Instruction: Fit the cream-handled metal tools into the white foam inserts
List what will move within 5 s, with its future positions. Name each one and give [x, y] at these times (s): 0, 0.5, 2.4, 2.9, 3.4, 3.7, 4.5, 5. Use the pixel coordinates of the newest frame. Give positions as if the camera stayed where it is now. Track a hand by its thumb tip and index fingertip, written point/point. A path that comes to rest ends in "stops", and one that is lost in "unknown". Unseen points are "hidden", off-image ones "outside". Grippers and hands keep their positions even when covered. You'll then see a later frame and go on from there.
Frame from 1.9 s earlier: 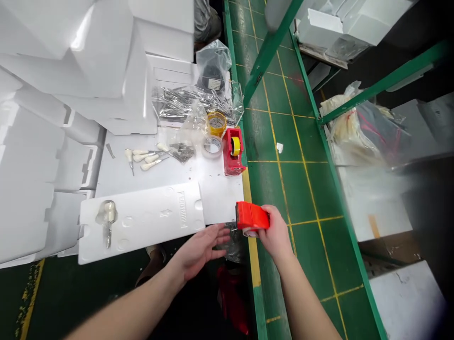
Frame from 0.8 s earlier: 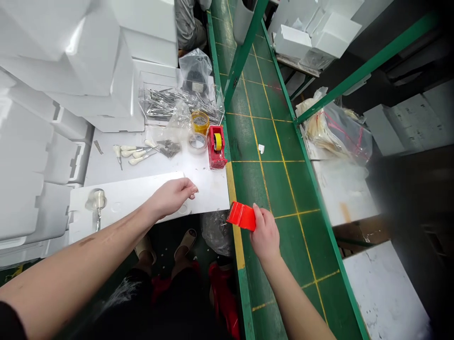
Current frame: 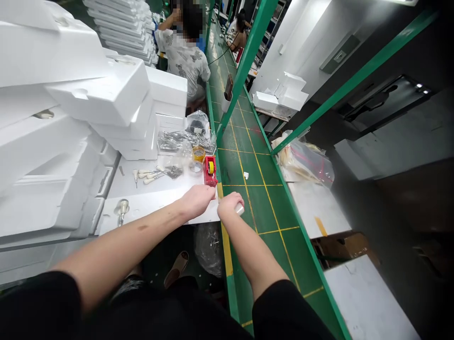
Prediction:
orange handheld tape dispenser: [239, 208] [208, 208] stops
white foam insert: [145, 210] [145, 210] [145, 210] [145, 210] [145, 210] [160, 210] stops
strip of clear tape: [188, 204] [159, 212] [163, 270] [155, 262] [156, 230] [162, 233] [158, 232] [153, 230]
left hand: [213, 200]/[211, 204] [156, 209]/[150, 217] unknown
right hand: [218, 197]/[222, 195] [206, 215]/[208, 213] [162, 275]/[159, 274] [150, 268]/[147, 269] [164, 250]/[157, 250] [165, 242]/[158, 243] [156, 241]/[150, 243] [136, 240]/[134, 243]

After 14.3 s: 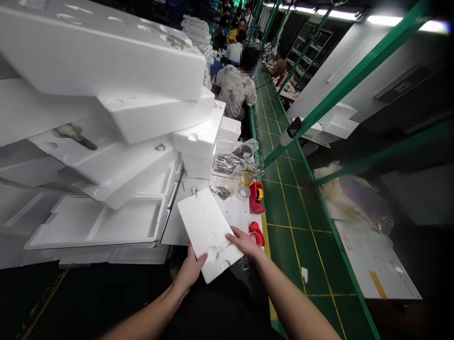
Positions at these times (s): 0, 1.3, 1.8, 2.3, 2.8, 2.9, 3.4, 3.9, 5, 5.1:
white foam insert: [209, 233] [216, 219] stops
cream-handled metal tool: hidden [193, 179] [207, 195] [215, 188] [232, 193] [222, 201] [185, 226] [177, 223] [202, 224] [200, 218]
thin metal rod tool: hidden hidden hidden [256, 140] [248, 166] [234, 177] [209, 213] hidden hidden hidden
left hand: [206, 250]/[195, 236] [197, 181]/[192, 181] [210, 192]/[205, 195] [220, 185]/[213, 187] [240, 194]/[230, 188] [230, 204]/[223, 198] [199, 230]/[191, 221] [190, 223]/[184, 222] [213, 226]/[211, 221] [208, 223]/[206, 213]

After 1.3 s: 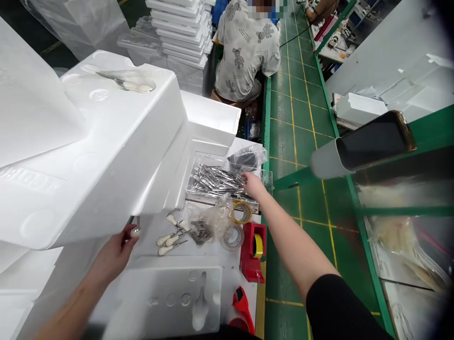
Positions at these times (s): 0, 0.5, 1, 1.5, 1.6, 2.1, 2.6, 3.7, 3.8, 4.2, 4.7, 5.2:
cream-handled metal tool: [134, 230] [130, 293] [115, 325] hidden hidden hidden hidden hidden hidden hidden outside outside
thin metal rod tool: hidden hidden [237, 209] hidden hidden hidden hidden hidden hidden hidden hidden outside
left hand: [138, 236]/[135, 228] [130, 299]/[135, 282] [114, 337]/[129, 299] unknown
right hand: [245, 184]/[242, 176] [228, 191]/[225, 190] [243, 191]/[239, 179] unknown

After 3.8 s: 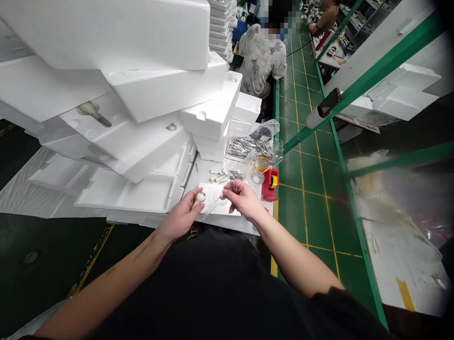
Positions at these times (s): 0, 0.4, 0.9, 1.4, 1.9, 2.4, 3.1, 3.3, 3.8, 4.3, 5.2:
white foam insert: [219, 199] [219, 199] [219, 199] [219, 199] [219, 199] [219, 199] [219, 199] [219, 199] [219, 199] [219, 199] [228, 198]
cream-handled metal tool: [200, 197] [208, 201] [210, 206] [198, 217] [186, 223] [209, 224] [243, 237] [239, 242] [249, 228] [247, 222] [245, 202]
thin metal rod tool: hidden [226, 229] [237, 212] [250, 199] [241, 199] [240, 196] [256, 194] [254, 196] [262, 191] [254, 197] [252, 190]
left hand: [207, 203]/[208, 193] [214, 209]/[224, 195] [205, 215]/[205, 211] [196, 223]/[195, 225] [186, 229]/[186, 232] [199, 229]/[201, 230] [247, 204]/[245, 206] [248, 204]/[244, 204] [254, 189]/[253, 186] [247, 195]/[245, 195] [247, 189]/[248, 190]
right hand: [219, 193]/[221, 191] [218, 196]/[215, 202] [236, 199]/[233, 200] [247, 195]/[249, 193] [243, 194]/[243, 196] [220, 222]/[219, 212] [246, 243]/[246, 241] [241, 246]/[241, 246] [251, 233]/[251, 232] [248, 226]/[250, 226] [242, 210]/[242, 204]

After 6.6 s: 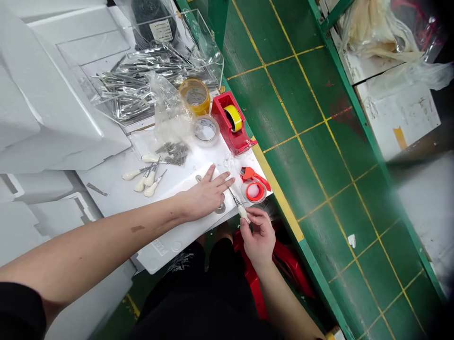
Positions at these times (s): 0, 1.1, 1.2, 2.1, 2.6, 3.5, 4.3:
cream-handled metal tool: [240, 209] [214, 206] [210, 201] hidden hidden [199, 191] [199, 191]
strip of clear tape: hidden hidden hidden hidden [260, 167] [240, 199] [202, 193]
left hand: [219, 198]/[218, 199] [210, 195]/[226, 184] [201, 192]/[213, 175] [224, 178]/[223, 163] [223, 178]/[224, 165] [245, 210]/[237, 194] [212, 207]/[198, 183]
right hand: [244, 222]/[247, 220] [218, 214]/[213, 212] [215, 213]/[211, 210] [240, 126]/[244, 118] [261, 167]/[260, 166] [237, 200]/[253, 195] [207, 190]/[210, 189]

